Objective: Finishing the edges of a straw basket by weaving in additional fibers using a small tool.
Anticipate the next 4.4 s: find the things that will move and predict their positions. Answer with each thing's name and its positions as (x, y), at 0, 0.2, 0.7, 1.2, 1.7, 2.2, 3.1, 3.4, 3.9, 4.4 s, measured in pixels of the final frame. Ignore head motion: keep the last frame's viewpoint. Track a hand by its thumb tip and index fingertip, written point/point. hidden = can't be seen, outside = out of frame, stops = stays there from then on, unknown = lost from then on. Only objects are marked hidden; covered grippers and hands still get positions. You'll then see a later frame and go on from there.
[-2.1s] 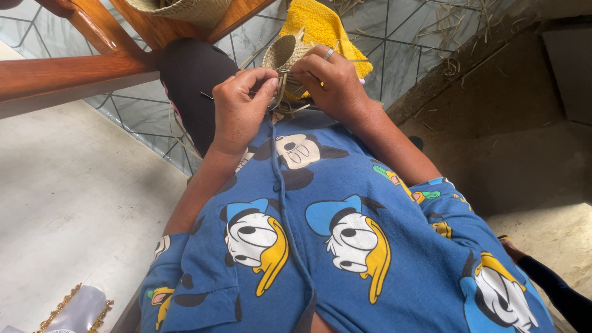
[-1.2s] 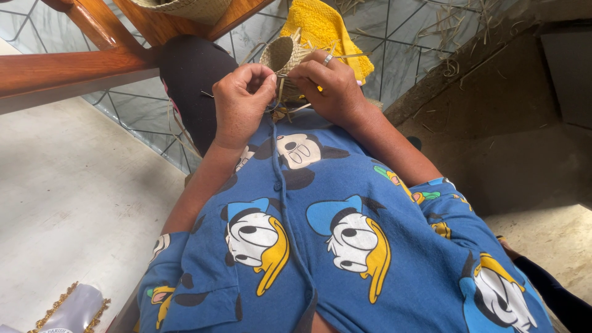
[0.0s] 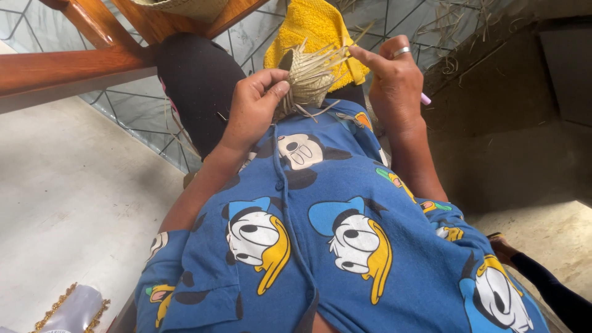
small woven straw basket: (305, 78) (308, 76) (300, 82) (300, 75) (294, 76) (292, 86) (287, 59) stops
small pink-handled weaving tool: (424, 98) (420, 96) (405, 89) (386, 81) (380, 82) (363, 79) hidden hidden hidden (362, 76)
left hand: (286, 84)/(292, 76) (286, 83)/(296, 77) (278, 76)/(281, 84) (285, 80)/(288, 72) (284, 82)/(287, 74) (282, 88)/(288, 88) (299, 100)/(300, 100) (294, 97)/(283, 90) (276, 85)/(269, 73) (268, 77)/(269, 69)
right hand: (376, 57)/(352, 49) (370, 58)/(350, 51) (355, 65)/(341, 54) (317, 79)/(302, 79) (314, 79)/(299, 80) (298, 89)/(293, 89) (300, 56)/(299, 63) (301, 55)/(302, 59) (304, 54)/(302, 58) (297, 62)/(295, 62)

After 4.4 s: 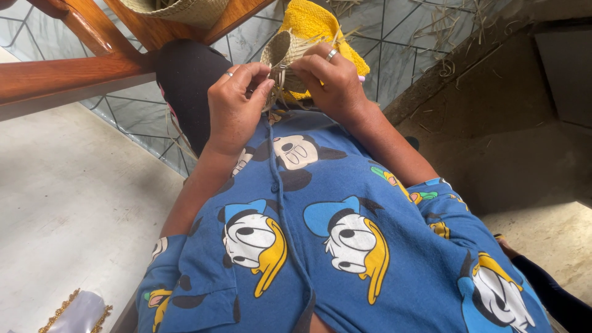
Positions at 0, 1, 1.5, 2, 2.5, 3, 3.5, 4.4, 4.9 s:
small woven straw basket: (288, 60) (284, 64) (287, 70) (293, 76) (306, 82) (310, 80) (293, 61) (294, 77) (293, 83)
small pink-handled weaving tool: (361, 79) (356, 83) (369, 89) (381, 95) (413, 87) (423, 83) (383, 74) (381, 70) (367, 68)
left hand: (269, 81)/(270, 73) (269, 83)/(271, 82) (270, 71)/(266, 69) (281, 85)/(292, 83) (289, 99)/(293, 97) (292, 92)/(295, 100) (283, 78)/(276, 95) (283, 87)/(283, 75) (283, 90)/(286, 80)
right hand: (297, 66)/(295, 66) (293, 77)/(289, 76) (294, 77)/(292, 83) (325, 77)/(305, 75) (352, 52)/(341, 42) (385, 40)/(362, 28) (409, 22)/outside (307, 84)/(295, 83) (302, 88)/(293, 90)

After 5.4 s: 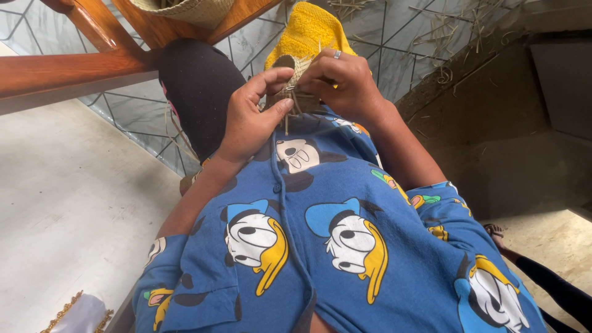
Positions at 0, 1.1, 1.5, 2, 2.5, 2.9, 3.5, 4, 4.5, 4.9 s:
small woven straw basket: (295, 80) (293, 59) (292, 57) (289, 60) (288, 61) (289, 71) (301, 81) (305, 81) (300, 78) (303, 76)
small pink-handled weaving tool: hidden (370, 79) (369, 80) (364, 80) (363, 81) (363, 87) (373, 96) (410, 95) (398, 89) (387, 82)
left hand: (291, 101)/(292, 73) (289, 92)/(279, 94) (284, 91)/(289, 84) (280, 82)/(283, 79) (277, 84)/(269, 79) (281, 82)/(271, 74) (293, 93)/(294, 78) (292, 91)/(291, 74) (286, 82)/(284, 85) (289, 86)/(289, 81)
right hand: (300, 80)/(304, 83) (306, 62)/(305, 67) (306, 61)/(305, 64) (298, 73)/(296, 74) (297, 77)/(296, 79) (297, 78)/(298, 83) (308, 88)/(296, 89) (359, 61)/(339, 56) (375, 73)/(369, 45) (319, 82)/(304, 83)

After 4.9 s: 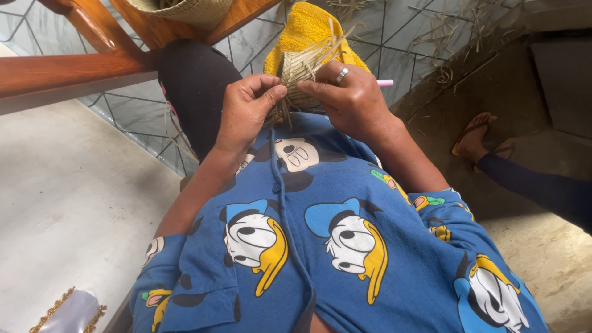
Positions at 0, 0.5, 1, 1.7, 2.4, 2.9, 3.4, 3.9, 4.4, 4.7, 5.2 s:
small woven straw basket: (300, 78) (295, 79) (294, 83) (292, 71) (290, 65) (288, 65) (288, 67) (290, 74) (306, 89) (312, 91) (313, 94)
small pink-handled weaving tool: (384, 83) (381, 78) (369, 75) hidden hidden (360, 80) (361, 79) (365, 81) (380, 95) (386, 100) (387, 108)
left hand: (286, 87)/(286, 82) (286, 88)/(288, 92) (282, 87)/(284, 96) (286, 95)/(287, 71) (269, 81)/(269, 75) (276, 87)/(273, 93) (274, 89)/(272, 94) (280, 94)/(280, 97) (296, 99)/(286, 88) (298, 107)/(299, 97) (300, 111)/(299, 108)
right hand: (316, 83)/(301, 85) (313, 86)/(299, 89) (297, 95)/(292, 89) (299, 70)/(300, 71) (296, 66)/(300, 70) (294, 82)/(289, 82) (292, 86)/(290, 88) (298, 87)/(296, 91) (312, 97)/(309, 102) (318, 99)/(308, 101) (321, 107)/(311, 110)

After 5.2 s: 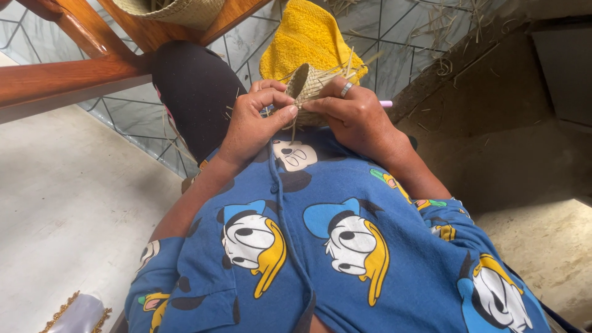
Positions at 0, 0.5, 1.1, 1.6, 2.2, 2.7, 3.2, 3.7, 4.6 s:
small woven straw basket: (309, 92) (311, 94) (314, 95) (308, 90) (308, 86) (312, 90) (313, 90) (311, 81) (298, 50)
left hand: (296, 109)/(295, 106) (295, 116)/(297, 108) (296, 110)/(294, 104) (296, 124)/(301, 107) (297, 116)/(298, 102) (302, 119)/(301, 102) (301, 111)/(298, 103) (294, 93)/(298, 92) (296, 77)/(295, 63)
right hand: (317, 105)/(308, 108) (313, 112)/(310, 117) (361, 96)/(357, 80) (307, 108)/(316, 105) (309, 106)/(311, 107) (345, 95)/(347, 95) (344, 99)/(347, 100) (350, 89)/(353, 87) (391, 90)/(385, 73)

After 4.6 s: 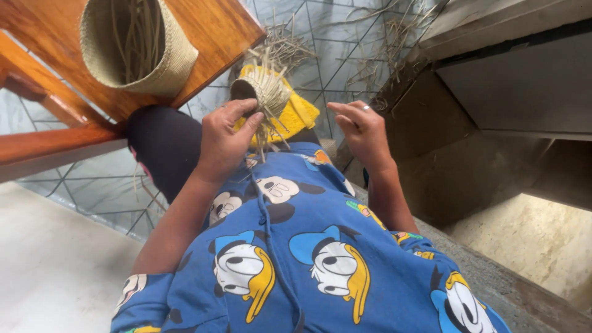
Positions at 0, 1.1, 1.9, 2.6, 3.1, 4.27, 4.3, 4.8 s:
small woven straw basket: (260, 94) (251, 126) (250, 151) (243, 126) (244, 112) (250, 115) (250, 115) (254, 138)
left hand: (261, 115)/(259, 105) (243, 136)/(250, 126) (248, 146)/(252, 156) (263, 151)/(257, 153) (245, 129)/(241, 129) (247, 131)/(245, 128) (248, 130)/(245, 128) (240, 120)/(241, 115)
right hand: (338, 116)/(330, 103) (267, 131)/(257, 130) (258, 153)/(255, 152) (260, 129)/(259, 126) (258, 121)/(256, 120) (261, 127)/(260, 126) (261, 127)/(260, 126) (266, 129)/(261, 129)

